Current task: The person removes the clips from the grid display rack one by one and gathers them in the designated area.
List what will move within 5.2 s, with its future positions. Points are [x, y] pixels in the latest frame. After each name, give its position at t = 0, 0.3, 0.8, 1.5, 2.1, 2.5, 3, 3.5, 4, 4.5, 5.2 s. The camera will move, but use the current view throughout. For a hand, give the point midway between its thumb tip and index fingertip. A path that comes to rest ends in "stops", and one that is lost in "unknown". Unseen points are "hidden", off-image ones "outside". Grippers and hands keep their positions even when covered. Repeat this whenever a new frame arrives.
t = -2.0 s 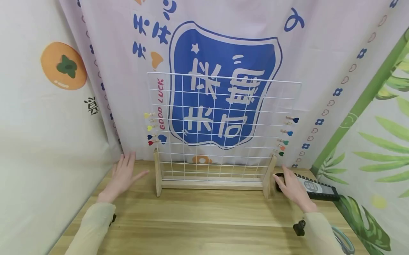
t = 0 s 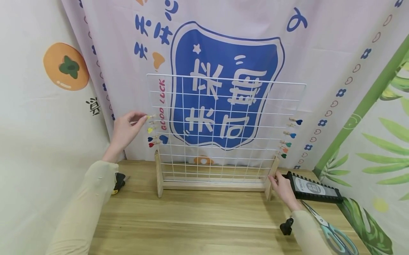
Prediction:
yellow heart clip: [150, 118] [150, 118] [148, 117] [142, 119] [182, 168] [188, 187] [192, 192] [194, 199] stops
left hand: [141, 116] [140, 117] [139, 116] [133, 120] [172, 169] [180, 185] [184, 191] [186, 198] [186, 200] [177, 178] [140, 127]

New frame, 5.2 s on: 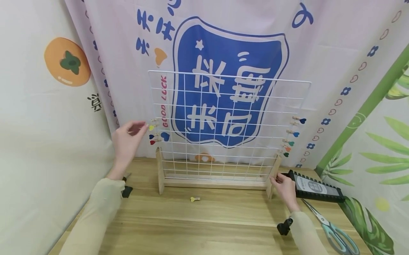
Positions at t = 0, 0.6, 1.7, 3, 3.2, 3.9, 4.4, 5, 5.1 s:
white heart clip: [153, 121] [152, 121] [143, 122] [179, 192] [182, 194] [184, 197] stops
left hand: [141, 124] [143, 121] [133, 124] [173, 191] [175, 194] [177, 197] [168, 179] [145, 139] [144, 134]

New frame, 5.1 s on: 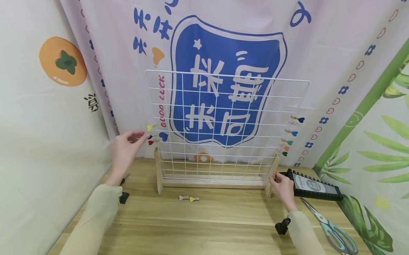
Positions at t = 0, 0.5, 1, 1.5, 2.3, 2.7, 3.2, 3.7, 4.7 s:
yellow heart clip: [151, 127] [152, 127] [151, 127] [148, 126] [164, 153] [172, 174] [173, 188] [173, 196] [173, 198]
left hand: [142, 134] [143, 126] [142, 127] [139, 126] [154, 154] [163, 175] [165, 189] [164, 194] [155, 181]

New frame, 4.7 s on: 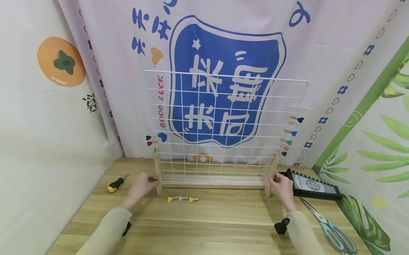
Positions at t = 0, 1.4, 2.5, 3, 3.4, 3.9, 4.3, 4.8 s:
navy heart clip: [151, 137] [150, 137] [177, 180] [188, 199] [192, 205] stops
left hand: [154, 182] [140, 137] [169, 179] [182, 199] [186, 204] [185, 206] [185, 207] [169, 182]

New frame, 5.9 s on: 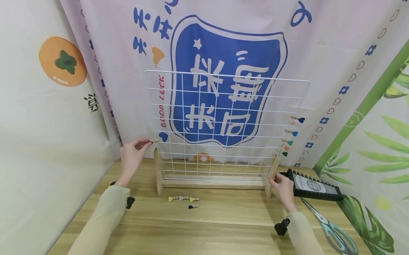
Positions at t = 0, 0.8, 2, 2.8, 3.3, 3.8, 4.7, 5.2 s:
red heart clip: [153, 142] [151, 142] [174, 187] [180, 205] stops
left hand: [145, 142] [142, 142] [166, 187] [174, 205] [174, 206] [170, 199] [149, 155] [156, 159]

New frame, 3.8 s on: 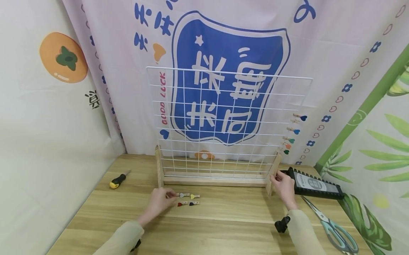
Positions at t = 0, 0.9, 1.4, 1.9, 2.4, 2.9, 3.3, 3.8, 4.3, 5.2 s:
navy heart clip: [301, 117] [301, 117] [301, 117] [301, 117] [301, 117] [301, 117] [301, 117] [301, 117] [301, 117] [312, 138]
left hand: [171, 196] [150, 152] [157, 156] [156, 158] [157, 159] stops
right hand: [266, 176] [266, 176] [266, 177] [266, 176] [266, 173] [286, 147] [299, 122] [300, 117] [300, 116] [310, 139]

